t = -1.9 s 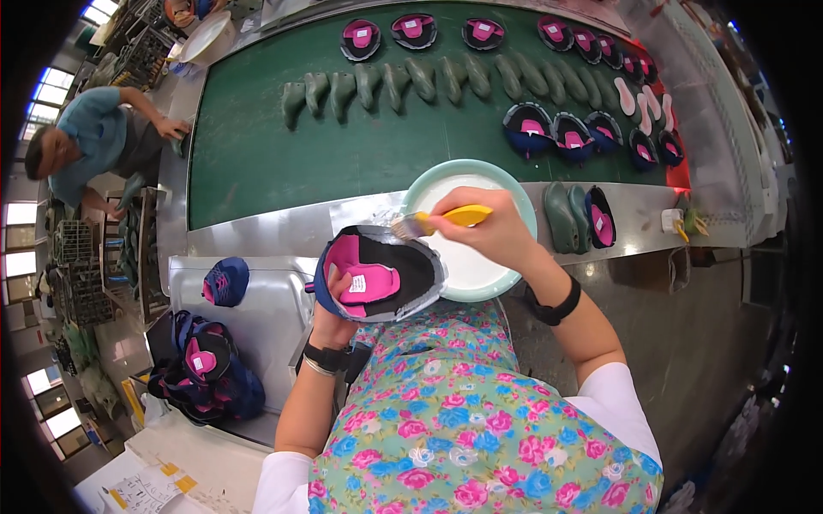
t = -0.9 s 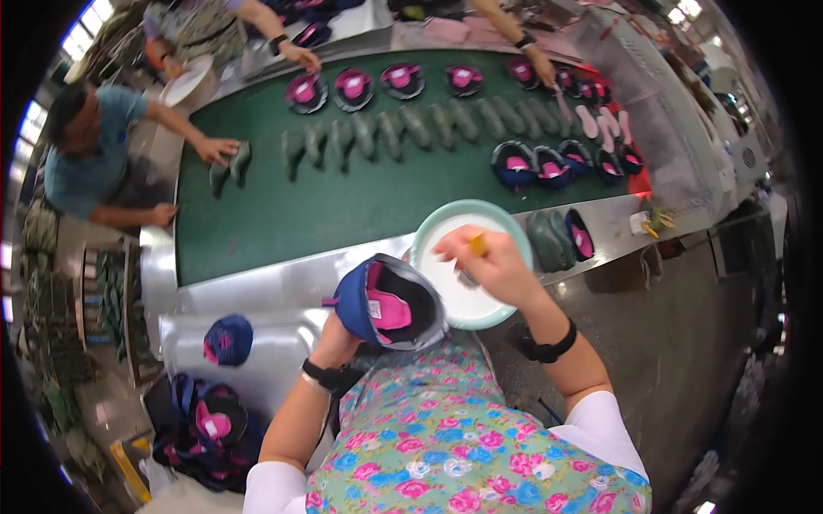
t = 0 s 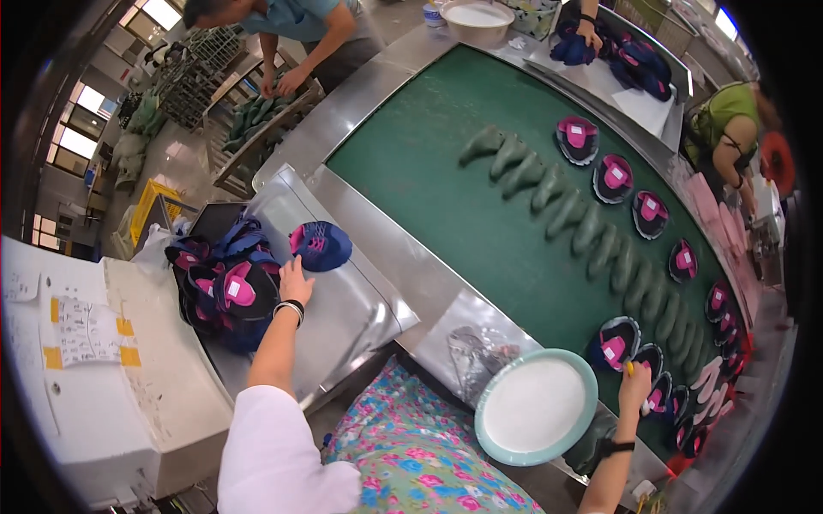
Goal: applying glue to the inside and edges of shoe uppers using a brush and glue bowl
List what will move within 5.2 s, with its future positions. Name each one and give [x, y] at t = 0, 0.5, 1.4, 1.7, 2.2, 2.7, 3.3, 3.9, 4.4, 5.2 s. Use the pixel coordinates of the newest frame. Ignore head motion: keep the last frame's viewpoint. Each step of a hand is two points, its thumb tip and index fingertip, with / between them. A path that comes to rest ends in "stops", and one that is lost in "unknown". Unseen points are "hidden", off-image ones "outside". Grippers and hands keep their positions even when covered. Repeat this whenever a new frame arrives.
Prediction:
yellow-handled glue brush: [630, 369] [454, 374] [548, 450] [534, 430] [554, 449] [533, 475] [456, 441] [505, 412] [589, 334] [532, 321]
navy shoe upper with pink tongue: [320, 245] [374, 259] [410, 417] [419, 452] [476, 429] [489, 400] [428, 415] [439, 360] [583, 296] hidden
left hand: [312, 281]/[298, 256] [359, 254]/[365, 268] [396, 422]/[407, 393] [411, 454]/[427, 440] [465, 434]/[477, 400] [477, 408]/[488, 379] [428, 391]/[448, 396] [420, 352]/[439, 335] [431, 304]/[436, 269] [251, 263]/[257, 262]
right hand: [627, 371]/[632, 367] [445, 367]/[450, 350] [537, 442]/[543, 438] [529, 429]/[535, 426] [545, 457]/[556, 446] [537, 473]/[531, 475] [453, 452]/[455, 442] [494, 402]/[494, 393] [570, 333]/[576, 326] [524, 309]/[530, 315]

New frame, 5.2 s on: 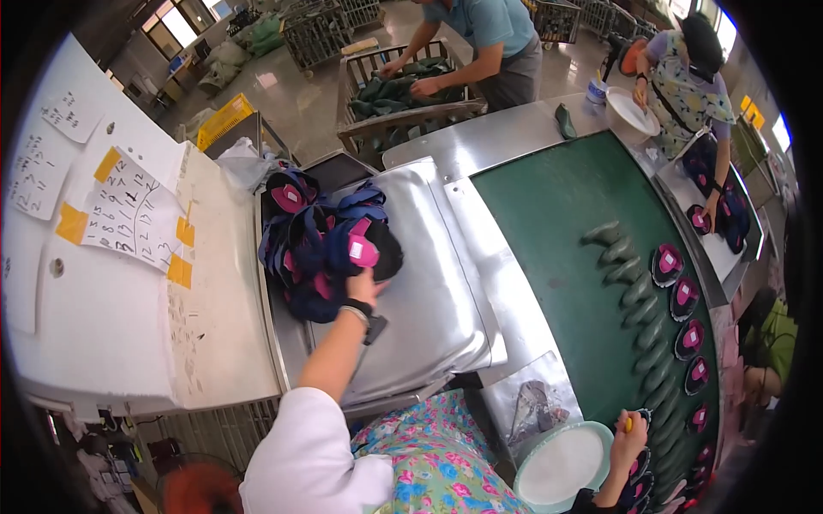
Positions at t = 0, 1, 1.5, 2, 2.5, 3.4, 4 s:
yellow-handled glue brush: [628, 424] [516, 328] [568, 458] [556, 483] [589, 492] [605, 500] [595, 477]
navy shoe upper with pink tongue: [366, 248] [512, 304] [480, 401] [488, 442] [519, 442] [518, 410] [518, 407]
left hand: [369, 262]/[374, 263] [464, 313]/[460, 297] [489, 421]/[524, 381] [498, 466]/[533, 446] [541, 468]/[561, 445] [552, 424]/[557, 428] [532, 422]/[555, 399]
right hand: [626, 414]/[626, 419] [507, 320]/[520, 311] [568, 445]/[569, 441] [553, 482]/[558, 481] [586, 497]/[591, 492] [601, 500]/[608, 496] [600, 461]/[592, 459]

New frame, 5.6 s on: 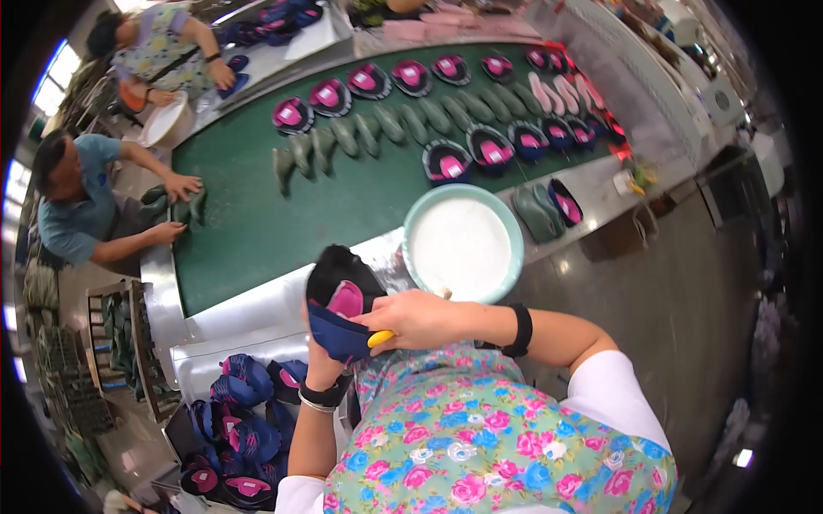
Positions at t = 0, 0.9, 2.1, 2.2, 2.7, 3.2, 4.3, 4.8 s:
yellow-handled glue brush: [388, 334] [476, 251] [396, 302] [391, 278] [365, 280] [422, 175] [401, 295] [444, 268]
navy shoe upper with pink tongue: [343, 303] [411, 317] [391, 327] [397, 330] [338, 278] [401, 164] [402, 176] [402, 176]
navy shoe upper with pink tongue: [289, 379] [289, 379] [289, 379] [289, 379] [289, 379] [283, 381] [334, 347] [352, 364]
left hand: [352, 333]/[327, 297] [419, 321]/[400, 288] [376, 315]/[385, 301] [376, 324]/[392, 308] [341, 309]/[311, 276] [298, 387]/[278, 386] [318, 352]/[318, 330] [342, 381]/[326, 351]
right hand: [381, 351]/[360, 329] [482, 261]/[478, 248] [414, 298]/[407, 289] [386, 294]/[381, 286] [356, 304]/[352, 289] [412, 186]/[408, 178] [387, 300]/[384, 293] [445, 271]/[448, 262]

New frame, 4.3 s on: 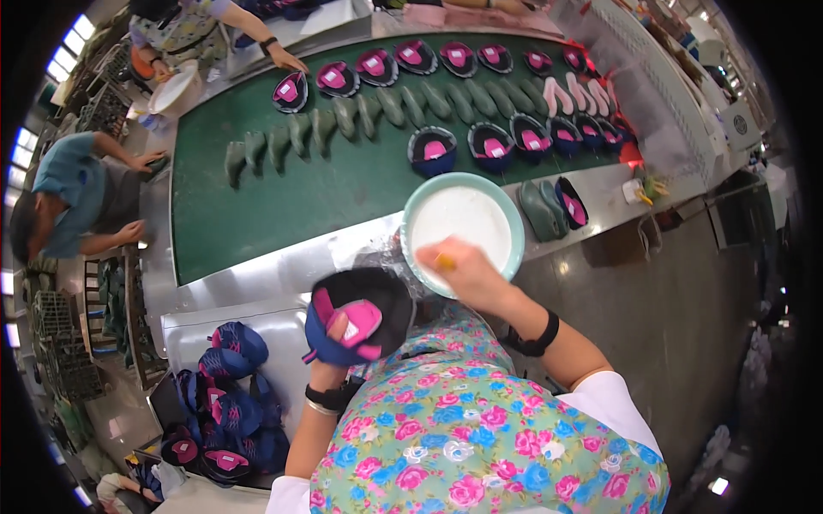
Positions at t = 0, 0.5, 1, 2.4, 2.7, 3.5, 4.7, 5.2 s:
yellow-handled glue brush: [444, 262] [475, 245] [469, 236] [424, 258] [349, 259] [299, 262] [435, 263] [433, 244]
navy shoe upper with pink tongue: [360, 316] [373, 337] [411, 288] [387, 315] [341, 257] hidden [389, 166] [389, 166]
navy shoe upper with pink tongue: [239, 346] [239, 346] [239, 346] [239, 346] [239, 346] [249, 312] [361, 336] [391, 288]
left hand: [344, 319]/[343, 296] [363, 354]/[347, 321] [410, 297]/[392, 261] [356, 306]/[370, 299] [324, 287]/[298, 258] [225, 304]/[232, 294] [346, 344]/[340, 317] [375, 303]/[366, 274]
right hand: [429, 266]/[424, 260] [476, 249]/[479, 240] [474, 242]/[472, 232] [415, 246]/[422, 251] [343, 288]/[340, 266] [290, 269]/[276, 257] [434, 265]/[438, 258] [427, 255]/[427, 244]

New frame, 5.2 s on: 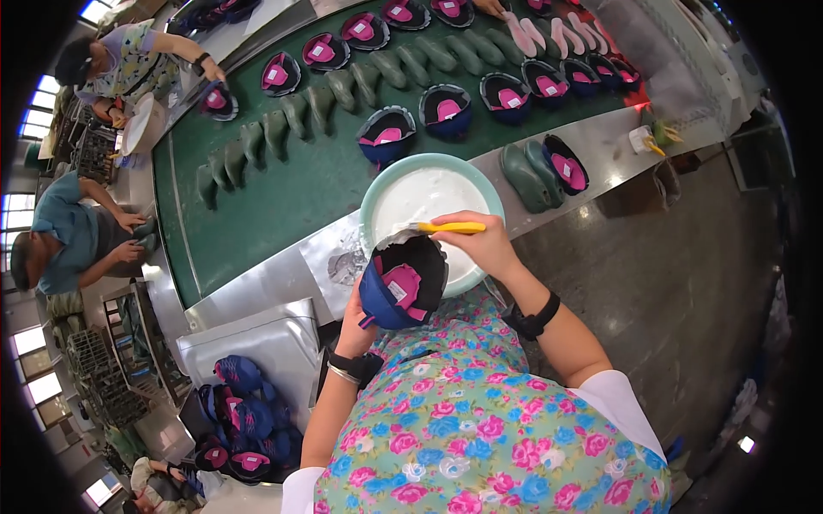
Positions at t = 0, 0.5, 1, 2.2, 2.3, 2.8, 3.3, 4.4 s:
yellow-handled glue brush: [442, 227] [429, 267] [358, 225] [307, 242] [302, 247] [332, 162] [242, 283] [238, 362]
navy shoe upper with pink tongue: [403, 280] [370, 260] [337, 294] [314, 261] [298, 245] [346, 154] [362, 148] [362, 148]
navy shoe upper with pink tongue: hidden hidden hidden hidden hidden hidden [233, 404] [210, 376]
left hand: [387, 299]/[374, 266] [364, 285]/[340, 253] [311, 304]/[323, 293] [301, 284]/[284, 261] [295, 276]/[268, 250] [271, 370]/[255, 366] [237, 434]/[216, 436] [217, 382]/[208, 381]
right hand: [437, 241]/[436, 227] [425, 262]/[434, 265] [354, 229]/[359, 219] [296, 260]/[299, 247] [301, 270]/[299, 252] [340, 168]/[336, 156] [244, 292]/[243, 285] [239, 368]/[227, 365]

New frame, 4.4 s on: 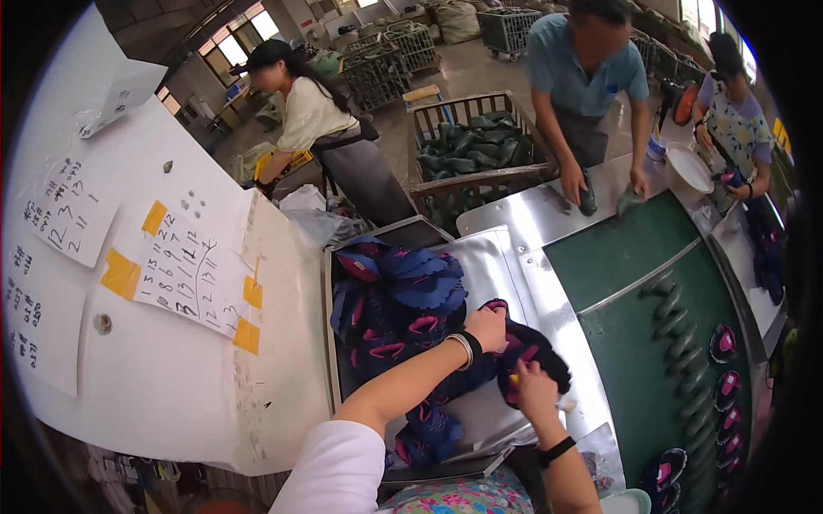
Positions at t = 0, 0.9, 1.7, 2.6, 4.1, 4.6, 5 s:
yellow-handled glue brush: [530, 387] [541, 416] outside outside outside outside outside
navy shoe upper with pink tongue: [534, 364] [560, 393] outside outside outside outside outside
navy shoe upper with pink tongue: [486, 350] [518, 383] [517, 373] stops
left hand: [498, 337]/[496, 315] [504, 376]/[510, 348] outside/[608, 493] outside outside outside outside/[618, 502]
right hand: [521, 385]/[523, 362] [540, 422]/[543, 412] outside outside outside outside outside

